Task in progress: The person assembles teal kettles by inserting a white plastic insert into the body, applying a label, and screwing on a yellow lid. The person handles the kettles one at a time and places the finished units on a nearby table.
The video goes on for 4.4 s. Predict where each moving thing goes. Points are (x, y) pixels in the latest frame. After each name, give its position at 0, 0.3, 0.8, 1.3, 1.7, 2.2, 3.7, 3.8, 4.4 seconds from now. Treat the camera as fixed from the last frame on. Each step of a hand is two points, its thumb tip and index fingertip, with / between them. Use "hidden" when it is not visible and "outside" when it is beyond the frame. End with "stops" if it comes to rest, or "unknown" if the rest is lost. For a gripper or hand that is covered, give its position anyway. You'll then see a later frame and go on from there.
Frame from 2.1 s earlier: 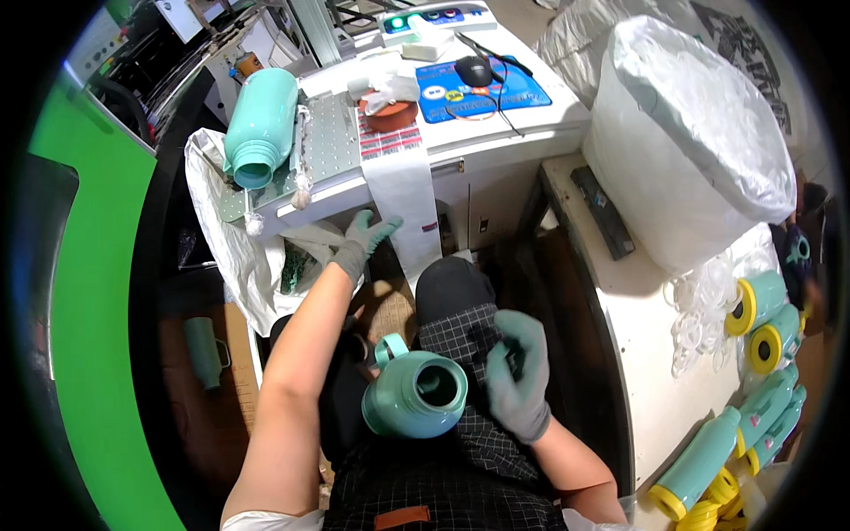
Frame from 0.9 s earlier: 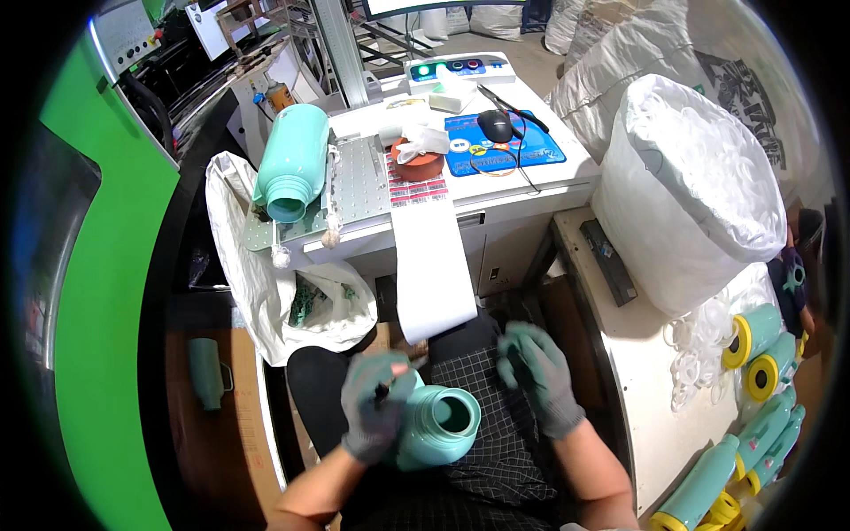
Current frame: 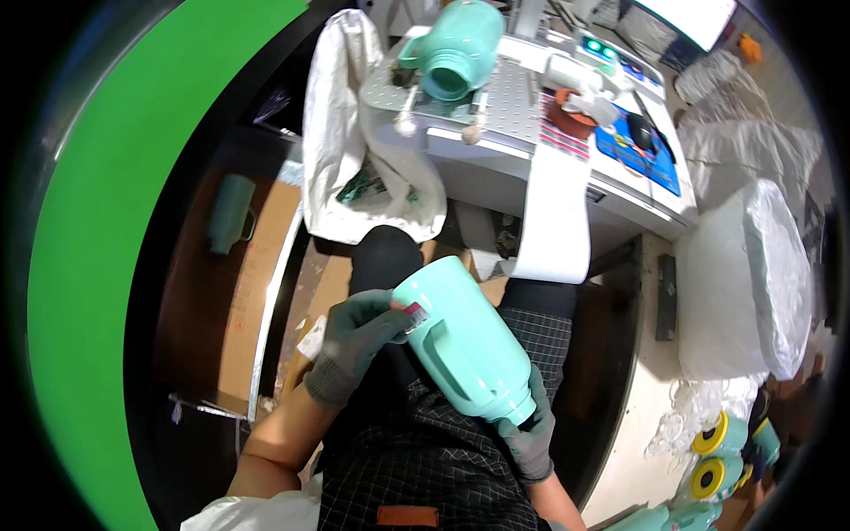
teal kettle body: (465, 341) (457, 345) (497, 320) (647, 179) (451, 40) (454, 36) (470, 48) stops
teal kettle body: (460, 48) (460, 48) (460, 48) (449, 79) (399, 354) (416, 354) (488, 370) (487, 369) (515, 405)
teal kettle with yellow lid: (640, 520) (640, 520) (640, 520) (640, 520) (640, 520) (640, 520) (741, 452) (741, 453) (733, 436)
small red barcode label: (416, 315) (418, 321) (482, 281) (623, 127) hidden hidden hidden hidden hidden
left hand: (406, 320)/(404, 307) (398, 317)/(398, 314) (365, 249)/(340, 226) (449, 144)/(451, 84) (413, 349)/(397, 282) (378, 333)/(387, 272) (459, 311)/(481, 265) (459, 311)/(479, 263) (448, 362)/(484, 300)
right hand: (504, 422)/(529, 369) (483, 428)/(525, 374) (567, 400)/(559, 354) (648, 279)/(696, 250) (437, 101)/(458, 48) (443, 133)/(462, 80) (727, 432)/(744, 444) (711, 433)/(730, 442) (639, 524)/(654, 528)

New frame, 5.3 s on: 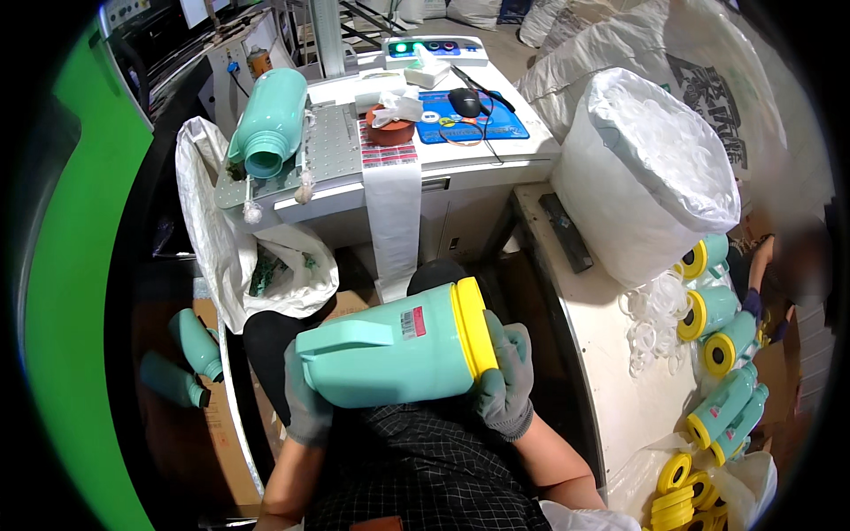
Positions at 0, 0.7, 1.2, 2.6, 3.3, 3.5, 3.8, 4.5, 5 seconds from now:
teal kettle body: (382, 353) (454, 344) (453, 335) (730, 338) stops
yellow screw lid: (474, 329) (562, 367) (564, 360) (715, 353) stops
strip of red labels: (393, 212) (393, 212) (393, 212) hidden (394, 215) (407, 208) (402, 215) (400, 223) (372, 210)
orange cap stuffed with paper: (392, 123) (392, 123) (392, 123) (392, 123) (392, 123) (390, 117) (390, 118) (390, 120) (368, 123)
left hand: (314, 353)/(316, 335) (362, 311)/(369, 291) (362, 308)/(363, 283) (405, 347)/(407, 326) (395, 219)/(377, 209) (407, 221)/(403, 221) (400, 225)/(402, 232) (399, 228)/(401, 235) (379, 229)/(380, 235)
right hand: (476, 370)/(485, 318) (588, 378)/(568, 343) (580, 373)/(578, 332) (614, 332)/(613, 321) (394, 174)/(432, 128) (377, 142)/(423, 91) (369, 138)/(401, 103) (371, 135)/(400, 101) (358, 135)/(385, 102)

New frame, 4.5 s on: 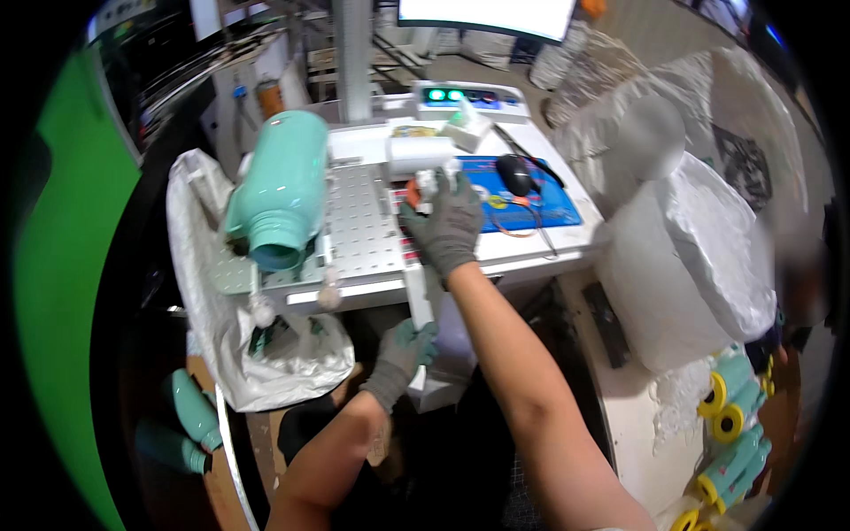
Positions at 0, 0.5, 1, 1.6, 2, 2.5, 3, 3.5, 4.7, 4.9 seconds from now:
teal kettle body: (195, 409) (195, 409) (195, 409) (195, 409) (195, 409) (195, 409) (195, 409) (185, 408) (484, 456) (491, 456)
strip of red labels: (436, 319) (404, 302) (415, 307) (441, 324) (459, 328) (463, 352) (452, 303) (434, 292) stops
orange cap stuffed with paper: (428, 192) (400, 191) (411, 193) (425, 194) (441, 193) (436, 185) (433, 194) stops
left hand: (434, 325)/(434, 328) (409, 321)/(409, 326) (415, 323)/(414, 328) (436, 342)/(438, 341) (461, 412)/(454, 407) (454, 477)/(455, 463) (407, 402)/(397, 390) (206, 391)/(180, 380) (436, 519)/(451, 517) (414, 510)/(421, 506)
right hand: (404, 208)/(440, 169) (387, 206)/(421, 167) (395, 210)/(433, 172) (406, 209)/(439, 170) (418, 211)/(449, 172) (423, 206)/(460, 154) (399, 384)/(397, 390) (417, 423)/(411, 409) (549, 373)/(495, 360) (557, 374)/(515, 357)

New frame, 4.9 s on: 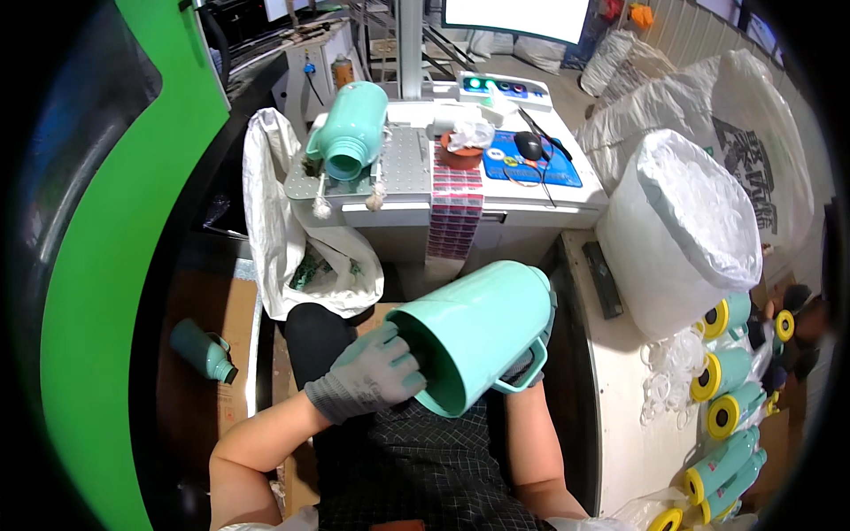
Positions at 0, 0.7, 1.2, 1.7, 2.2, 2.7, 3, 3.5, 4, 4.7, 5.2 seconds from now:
teal kettle body: (475, 335) (446, 361) (446, 402) (396, 379) (398, 375) (433, 383) (434, 383) (440, 379) (410, 382) (422, 382) (424, 389)
white plastic ring insert: hidden hidden hidden hidden hidden hidden (662, 401) (513, 363) (455, 359) hidden hidden
left hand: (404, 380)/(410, 375) (385, 328)/(369, 297) (455, 427)/(485, 357) (429, 412)/(447, 342) (420, 418)/(440, 351) (465, 411)/(481, 358) (462, 411)/(477, 359) (471, 410)/(486, 344) (445, 406)/(437, 382) (427, 376)/(434, 358) (441, 368)/(442, 359)
right hand: (546, 297)/(513, 277) (436, 396)/(476, 330) (450, 416)/(446, 402) (574, 400)/(570, 395) (437, 330)/(442, 324) (645, 415)/(663, 405) (663, 415)/(673, 401) (535, 367)/(533, 348) (447, 406)/(454, 374) (426, 404)/(439, 385) (423, 413)/(447, 401)

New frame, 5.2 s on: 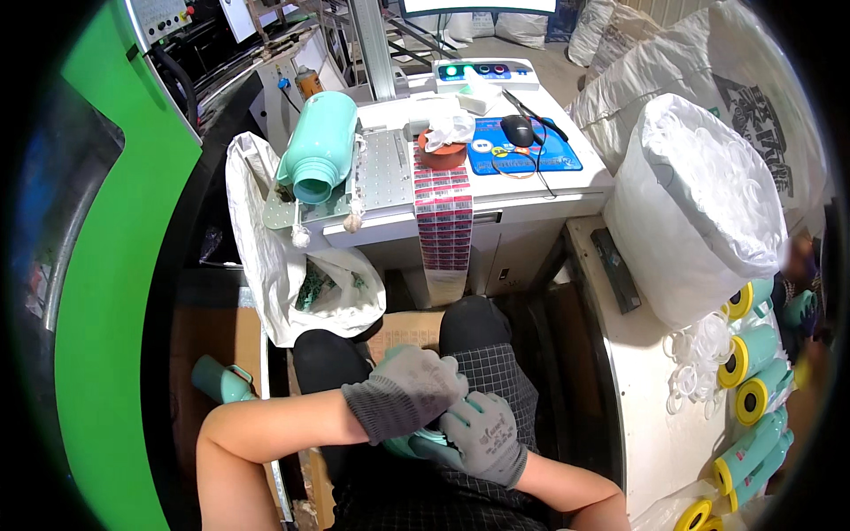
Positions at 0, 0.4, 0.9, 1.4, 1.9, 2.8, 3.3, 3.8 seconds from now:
teal kettle body: (418, 425) (467, 442) (529, 357) (529, 352) (538, 353) (532, 322) (471, 283) (441, 265)
small red barcode label: hidden hidden hidden hidden (498, 318) (503, 289) (464, 280) hidden
left hand: (439, 394)/(440, 384) (489, 453)/(480, 400) (423, 210)/(416, 193) (427, 228)/(421, 219) (485, 320)/(489, 325) (431, 382)/(419, 385) (440, 401)/(430, 386) (439, 398)/(428, 387)
right hand: (423, 444)/(447, 431) (534, 446)/(532, 431) (544, 436)/(597, 391) (535, 433)/(590, 391) (531, 441)/(584, 399) (551, 398)/(596, 361) (495, 377)/(533, 325) (475, 355)/(499, 309)

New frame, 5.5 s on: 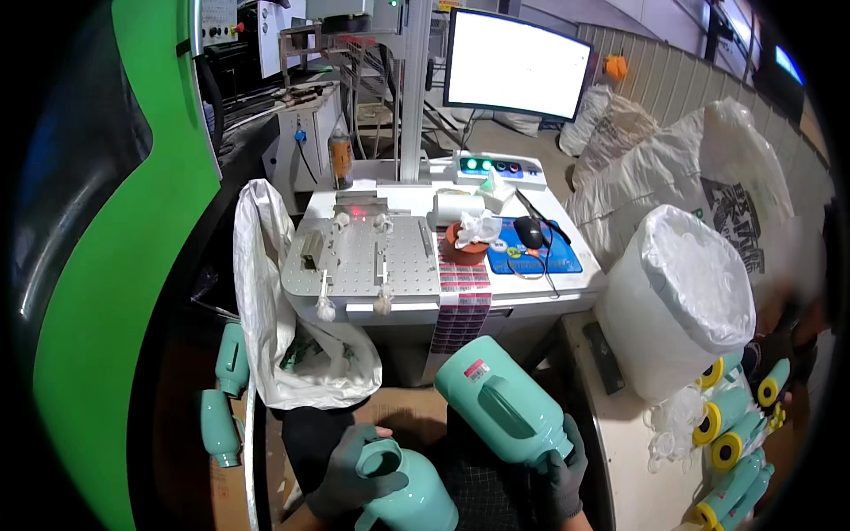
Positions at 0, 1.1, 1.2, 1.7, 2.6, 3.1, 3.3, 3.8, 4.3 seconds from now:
teal kettle body: (405, 489) (392, 489) (401, 490) (392, 497) (373, 476) (363, 463) (356, 445) (440, 443) (441, 451)
teal kettle body: (505, 402) (501, 400) (506, 386) (352, 221) stops
yellow screw lid: hidden hidden hidden hidden outside outside outside (603, 423) (567, 439)
small red barcode label: hidden hidden hidden hidden hidden hidden (403, 491) (469, 436) (478, 439)
small red barcode label: (477, 372) (473, 364) (480, 350) hidden hidden hidden hidden hidden hidden
left hand: (394, 482)/(375, 434) (385, 498)/(392, 439) (397, 498)/(403, 439) (385, 509)/(380, 452) (354, 462)/(363, 412) (355, 433)/(357, 390) (309, 400)/(314, 376) (378, 440)/(379, 429) (349, 440)/(368, 443)
right hand: (549, 451)/(560, 417) (553, 445)/(553, 418) (559, 436)/(562, 402) (347, 276)/(354, 231) (599, 454)/(621, 441) outside outside (554, 440)/(574, 412) (530, 468)/(544, 427)

